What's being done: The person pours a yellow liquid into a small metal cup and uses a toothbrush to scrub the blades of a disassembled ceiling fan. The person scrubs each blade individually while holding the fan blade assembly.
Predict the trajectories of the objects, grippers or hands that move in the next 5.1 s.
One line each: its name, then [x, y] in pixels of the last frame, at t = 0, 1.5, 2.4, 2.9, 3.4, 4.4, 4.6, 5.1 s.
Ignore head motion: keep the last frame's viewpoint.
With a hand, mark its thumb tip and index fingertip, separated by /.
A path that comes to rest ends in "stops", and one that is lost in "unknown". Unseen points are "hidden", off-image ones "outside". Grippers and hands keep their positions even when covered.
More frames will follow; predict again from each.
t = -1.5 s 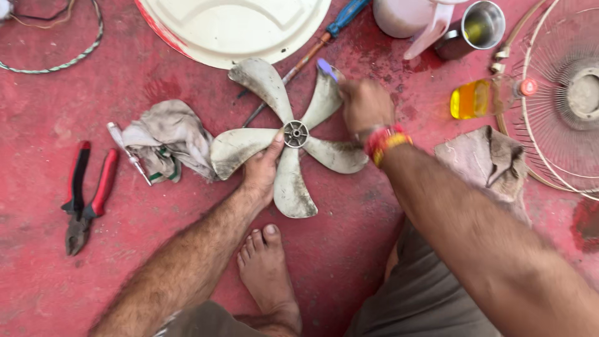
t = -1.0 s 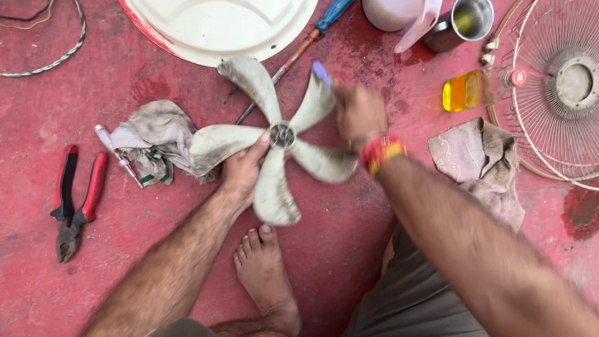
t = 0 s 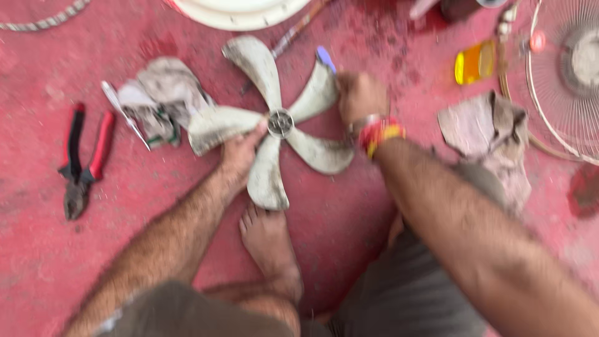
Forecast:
dirty white five-blade fan rotor: [280, 124] [277, 120] [281, 95] [288, 81] [272, 100] [254, 97] stops
purple toothbrush: [334, 72] [339, 74] [334, 71] [347, 49] [330, 65] [300, 66] [305, 44] [322, 73]
left hand: [263, 125]/[268, 127] [262, 122]/[266, 125] [265, 91]/[274, 95] [261, 85]/[272, 103] [262, 98]/[258, 109] [240, 93]/[241, 120] [241, 94]/[242, 123] [246, 94]/[247, 119]
right hand: [337, 84]/[336, 80] [345, 95]/[343, 90] [342, 78]/[338, 64] [351, 66]/[349, 55] [336, 75]/[333, 64] [313, 74]/[309, 67] [313, 61]/[308, 49] [328, 76]/[326, 68]

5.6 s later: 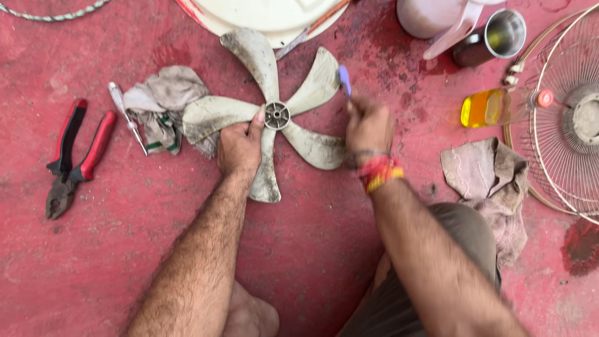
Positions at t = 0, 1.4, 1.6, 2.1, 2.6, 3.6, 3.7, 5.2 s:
purple toothbrush: [350, 95] [335, 117] [348, 94] [312, 131] [305, 110] [328, 83] [307, 101] [331, 48]
left hand: [264, 113]/[258, 137] [265, 108]/[259, 130] [265, 111]/[260, 133] [264, 110]/[259, 132] [260, 110]/[257, 132] [257, 109]/[254, 132] [257, 109]/[255, 132] [259, 106]/[253, 121]
right hand: [350, 109]/[351, 100] [341, 121]/[341, 113] [348, 110]/[347, 101] [322, 124]/[320, 120] [312, 123]/[309, 114] [326, 100]/[322, 87] [319, 110]/[313, 98] [329, 63]/[325, 60]

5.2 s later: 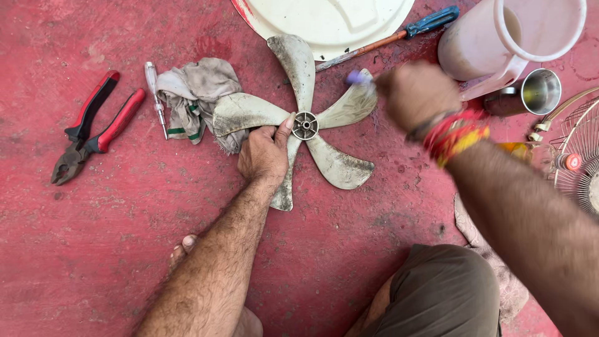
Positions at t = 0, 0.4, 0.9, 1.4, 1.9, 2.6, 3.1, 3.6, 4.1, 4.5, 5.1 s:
dirty white five-blade fan rotor: [304, 125] [306, 125] [305, 125] [306, 124] [304, 124] [306, 126] [305, 123] [306, 126] [306, 124] [310, 119] [329, 113]
purple toothbrush: [376, 81] [375, 85] [375, 124] [379, 132] [375, 134] [346, 128] [375, 101] [349, 125] [378, 100] [364, 115] [390, 105]
left hand: [293, 122]/[281, 134] [293, 121]/[282, 134] [295, 122]/[284, 139] [296, 120]/[281, 138] [296, 119]/[283, 135] [297, 121]/[285, 145] [295, 120]/[291, 140] [296, 119]/[289, 138] [294, 121]/[286, 137] [299, 113]/[303, 124] [308, 107]/[327, 79]
right hand: [371, 95]/[367, 91] [378, 98]/[373, 88] [377, 139]/[380, 132] [380, 138]/[385, 133] [377, 147]/[381, 139] [362, 133]/[359, 119] [376, 123]/[375, 109] [371, 123]/[366, 125] [377, 120]/[374, 108] [370, 129]/[367, 115] [390, 117]/[392, 98]

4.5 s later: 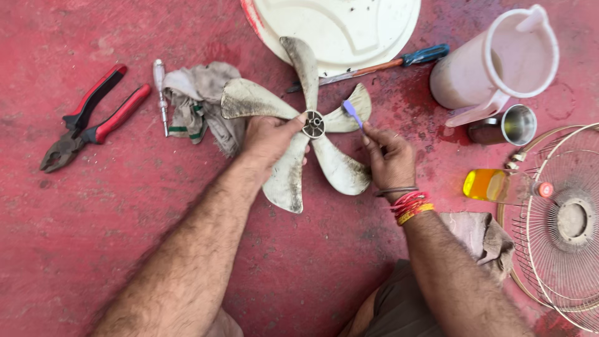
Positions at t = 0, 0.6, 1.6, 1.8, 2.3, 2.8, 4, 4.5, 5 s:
dirty white five-blade fan rotor: [313, 124] [336, 113] [341, 114] [346, 121] [410, 133] [435, 144] [376, 155] [338, 151] [315, 140]
purple toothbrush: [361, 125] [387, 117] [456, 119] [456, 135] outside [538, 152] [598, 166] [403, 148] [375, 141]
left hand: [303, 116]/[305, 127] [320, 104]/[336, 84] [310, 113]/[341, 80] [314, 115]/[358, 98] [393, 122]/[413, 109] [431, 131]/[437, 129] [368, 142]/[370, 154] [340, 140]/[335, 144] [326, 124]/[310, 102]
right hand: [365, 139]/[364, 126] [386, 128]/[389, 111] [460, 134]/[460, 120] [449, 153]/[451, 134] [589, 155]/outside [544, 162]/[544, 154] [597, 178]/outside [403, 157]/[408, 151] [375, 150]/[380, 141]

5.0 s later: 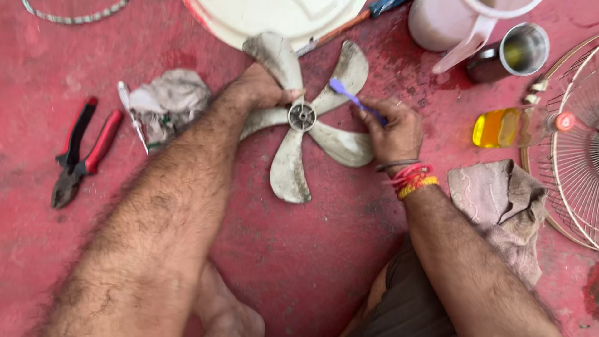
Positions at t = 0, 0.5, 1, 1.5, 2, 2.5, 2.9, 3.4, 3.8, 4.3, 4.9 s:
purple toothbrush: [358, 103] [341, 110] [349, 95] [352, 100] [346, 112] [365, 96] [354, 104] [364, 94] [357, 100] [340, 107] [338, 99]
left hand: [306, 98]/[287, 77] [306, 84]/[277, 79] [305, 86]/[277, 80] [307, 86]/[280, 82] [307, 86]/[280, 83] [304, 86]/[280, 85] [304, 86]/[281, 81] [305, 88]/[281, 79] [304, 89]/[281, 83] [303, 88]/[282, 94] [294, 92]/[266, 95]
right hand: [361, 114]/[364, 102] [347, 113]/[348, 106] [357, 109]/[355, 104] [356, 104]/[354, 111] [356, 110]/[363, 120] [366, 105]/[369, 95] [366, 103]/[362, 98] [367, 96]/[366, 92] [361, 104]/[358, 101] [351, 110]/[350, 104] [352, 99]/[347, 106]

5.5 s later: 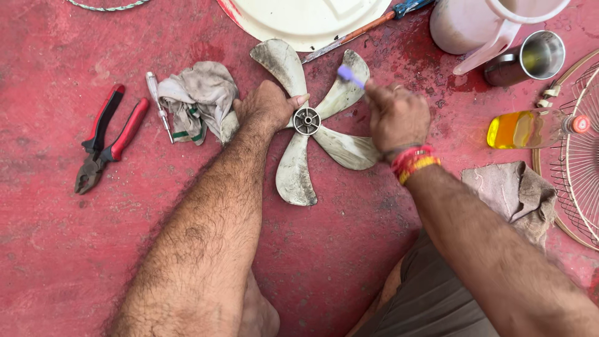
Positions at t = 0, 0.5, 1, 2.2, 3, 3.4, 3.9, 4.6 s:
purple toothbrush: [362, 85] [358, 103] [367, 88] [365, 86] [365, 94] [364, 101] [348, 110] [358, 77]
left hand: [309, 101]/[280, 99] [310, 100]/[280, 98] [311, 102]/[279, 100] [312, 100]/[279, 101] [308, 100]/[280, 106] [335, 113]/[318, 75] [329, 114]/[316, 95] [330, 116]/[315, 97]
right hand: [374, 96]/[371, 93] [370, 101]/[365, 96] [367, 101]/[369, 95] [374, 96]/[369, 89] [368, 105]/[369, 99] [362, 114]/[367, 104] [358, 125]/[354, 108] [360, 94]/[363, 82]

